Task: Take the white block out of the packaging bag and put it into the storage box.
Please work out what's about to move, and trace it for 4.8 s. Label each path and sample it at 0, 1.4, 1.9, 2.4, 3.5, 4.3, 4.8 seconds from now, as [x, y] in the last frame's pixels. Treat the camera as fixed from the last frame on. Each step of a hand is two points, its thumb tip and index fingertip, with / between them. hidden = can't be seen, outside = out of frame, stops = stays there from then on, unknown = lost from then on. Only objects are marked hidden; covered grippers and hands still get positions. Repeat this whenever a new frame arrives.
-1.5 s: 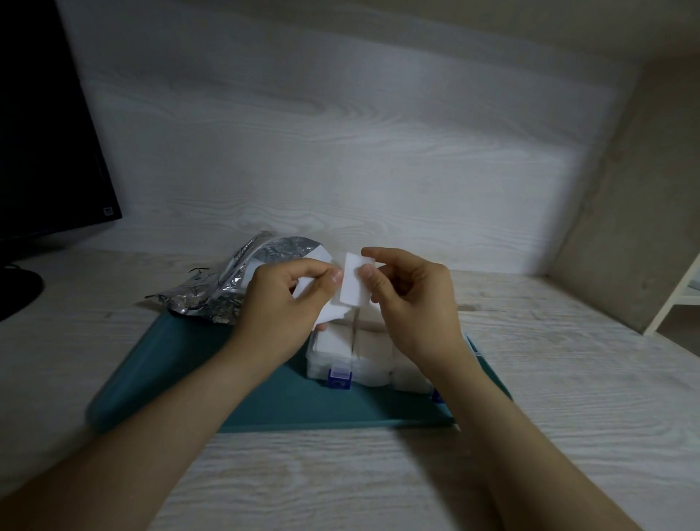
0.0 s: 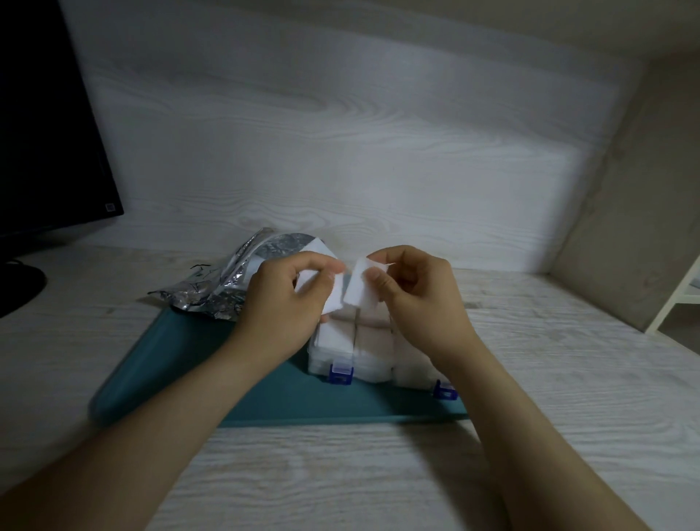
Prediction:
stack of white pads: [346, 281] [354, 274] [358, 276] [358, 287] [349, 281] stops
left hand: [326, 273]/[343, 267] [351, 295]/[360, 271] [341, 294]/[363, 275] [342, 296]/[367, 274] [349, 293]/[368, 274] [320, 278]/[344, 267] [332, 273]/[357, 265]
right hand: [370, 270]/[368, 262] [368, 275]/[370, 278] [370, 275]/[378, 258] [377, 271]/[367, 268] [362, 283]/[368, 287] [386, 270]/[381, 279] [362, 280]/[360, 283]

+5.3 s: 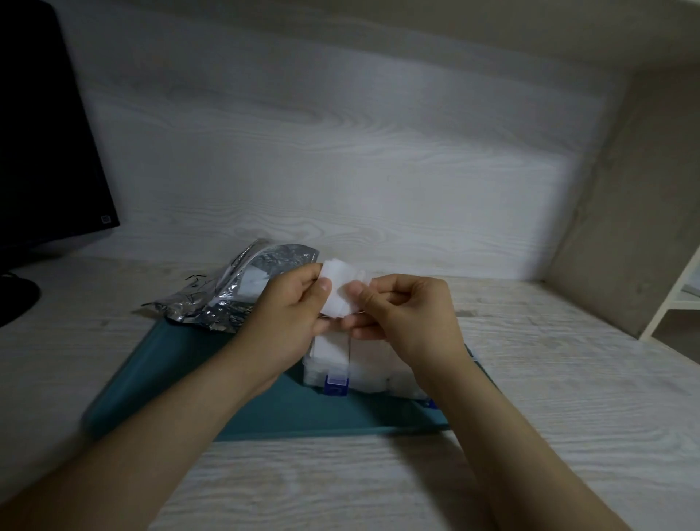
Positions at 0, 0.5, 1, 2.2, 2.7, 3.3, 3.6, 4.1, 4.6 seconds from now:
silver foil packaging bag: [234, 286] [234, 286] [234, 286] [234, 286] [234, 286] [234, 286] [234, 286] [234, 286] [251, 266]
stack of white pads: [341, 288] [343, 292] [340, 288] [332, 296] [351, 293] [449, 345] [436, 359] hidden hidden
left hand: [325, 281]/[349, 276] [330, 271]/[352, 280] [325, 276]/[350, 273] [323, 261]/[359, 282] [337, 262]/[353, 254] [401, 365]/[397, 370] [400, 366]/[395, 375] [365, 321]/[369, 326] [245, 263]/[240, 255]
right hand: [354, 287]/[356, 297] [355, 280]/[368, 297] [370, 283]/[365, 288] [324, 327]/[342, 295] [367, 288]/[355, 289] [469, 326]/[445, 313] [450, 345]/[435, 345] [428, 319]/[429, 342] [301, 291]/[270, 270]

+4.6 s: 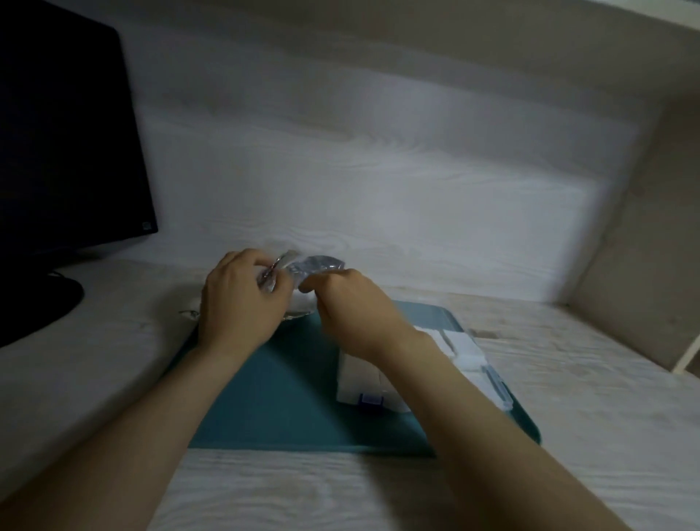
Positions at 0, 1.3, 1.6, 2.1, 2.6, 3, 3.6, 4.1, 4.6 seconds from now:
silver foil packaging bag: [287, 278] [277, 297] [275, 296] [280, 298] [283, 294] [289, 298] [270, 301] stops
stack of white pads: hidden hidden hidden [295, 289] [302, 286] [322, 258] [341, 271] [326, 284] [347, 294]
left hand: [280, 275]/[276, 267] [256, 254]/[253, 278] [258, 257]/[256, 277] [265, 259]/[259, 260] [275, 293]/[297, 262] [274, 287]/[286, 253] [344, 264]/[349, 263] [326, 281]/[337, 278] [347, 298]/[366, 290]
right hand: [332, 305]/[303, 283] [281, 309]/[290, 318] [280, 297]/[277, 299] [319, 279]/[318, 267] [317, 291]/[300, 268] [338, 261]/[336, 248] [356, 275]/[353, 277] [380, 267]/[376, 275] [364, 280]/[368, 282]

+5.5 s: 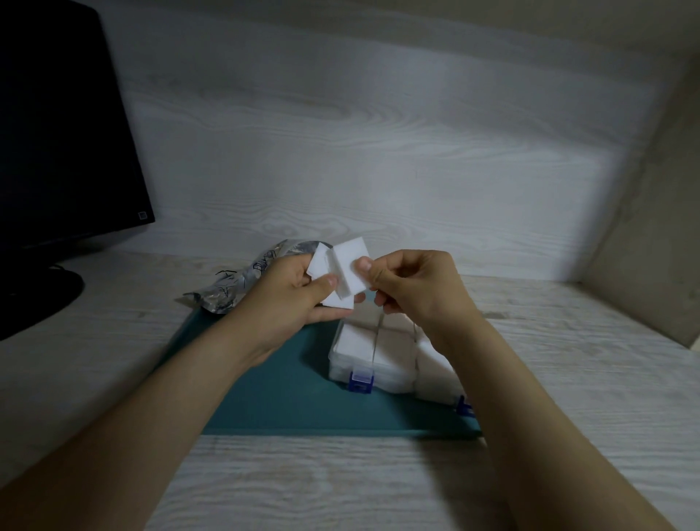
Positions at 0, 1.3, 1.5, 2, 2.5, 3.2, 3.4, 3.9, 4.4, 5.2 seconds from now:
stack of white pads: [340, 273] [340, 279] [342, 277] [340, 279] [343, 276] [345, 280] [343, 276] [336, 280] [383, 307] [388, 308]
left hand: [332, 278]/[348, 270] [335, 291]/[351, 272] [335, 294]/[353, 272] [332, 286]/[353, 271] [322, 281]/[346, 268] [338, 279]/[351, 268] [328, 276]/[334, 264] [323, 278]/[325, 253] [373, 303]/[386, 290] [380, 304]/[383, 278]
right hand: [364, 262]/[369, 278] [359, 273]/[355, 274] [361, 269]/[359, 268] [356, 275]/[358, 269] [374, 274]/[363, 273] [363, 272]/[362, 263] [371, 265]/[372, 255] [394, 268]/[381, 250] [444, 294]/[430, 299] [431, 332]/[431, 321]

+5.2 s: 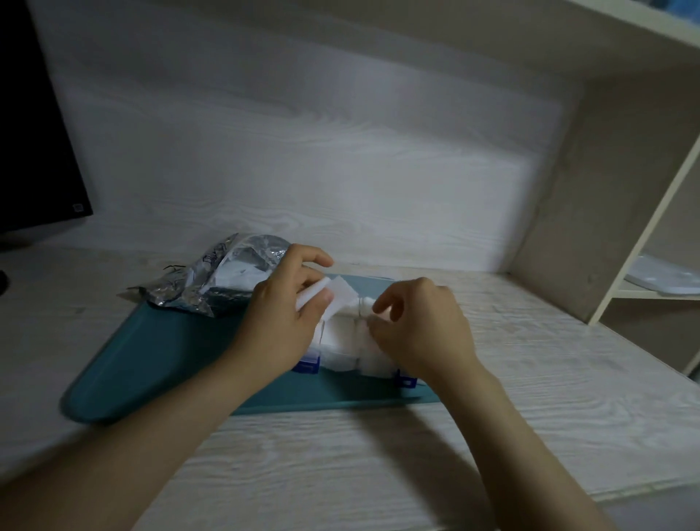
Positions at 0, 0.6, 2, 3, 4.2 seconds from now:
stack of white pads: [334, 294] [323, 276] [351, 280] [411, 339] hidden
left hand: [326, 291]/[328, 267] [315, 283]/[311, 263] [336, 280]/[338, 285] [382, 358]/[369, 339] [380, 358]/[384, 360]
right hand: [374, 316]/[374, 306] [355, 263]/[350, 256] [368, 270]/[367, 266] [402, 338]/[410, 319] [420, 362]/[415, 340]

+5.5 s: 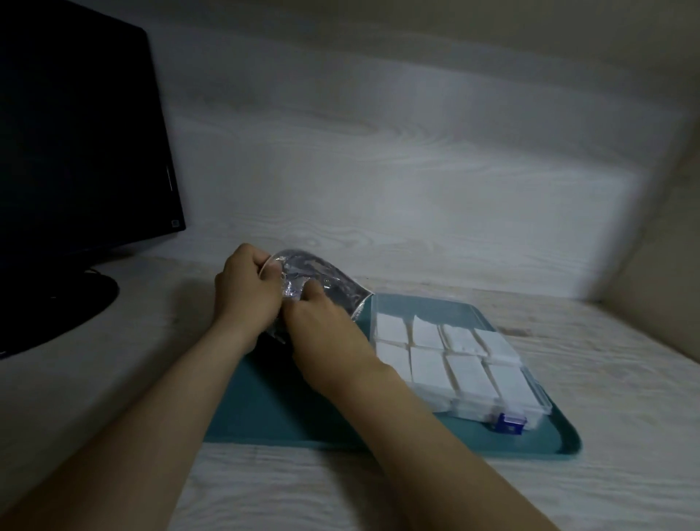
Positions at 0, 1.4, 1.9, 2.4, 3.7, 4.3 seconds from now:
silver foil packaging bag: [304, 285] [291, 277] [309, 278] [304, 282] [281, 287] [281, 287]
stack of white pads: hidden [308, 286] [319, 289] [334, 281] [387, 265] [379, 270]
left hand: [270, 262]/[271, 268] [257, 256]/[254, 247] [292, 262]/[290, 257] [281, 267]/[293, 258] [396, 279]/[393, 254] [373, 275]/[378, 266]
right hand: [305, 338]/[286, 314] [348, 290]/[323, 275] [311, 299]/[305, 282] [363, 272]/[348, 268] [392, 264]/[392, 265] [419, 264]/[398, 268]

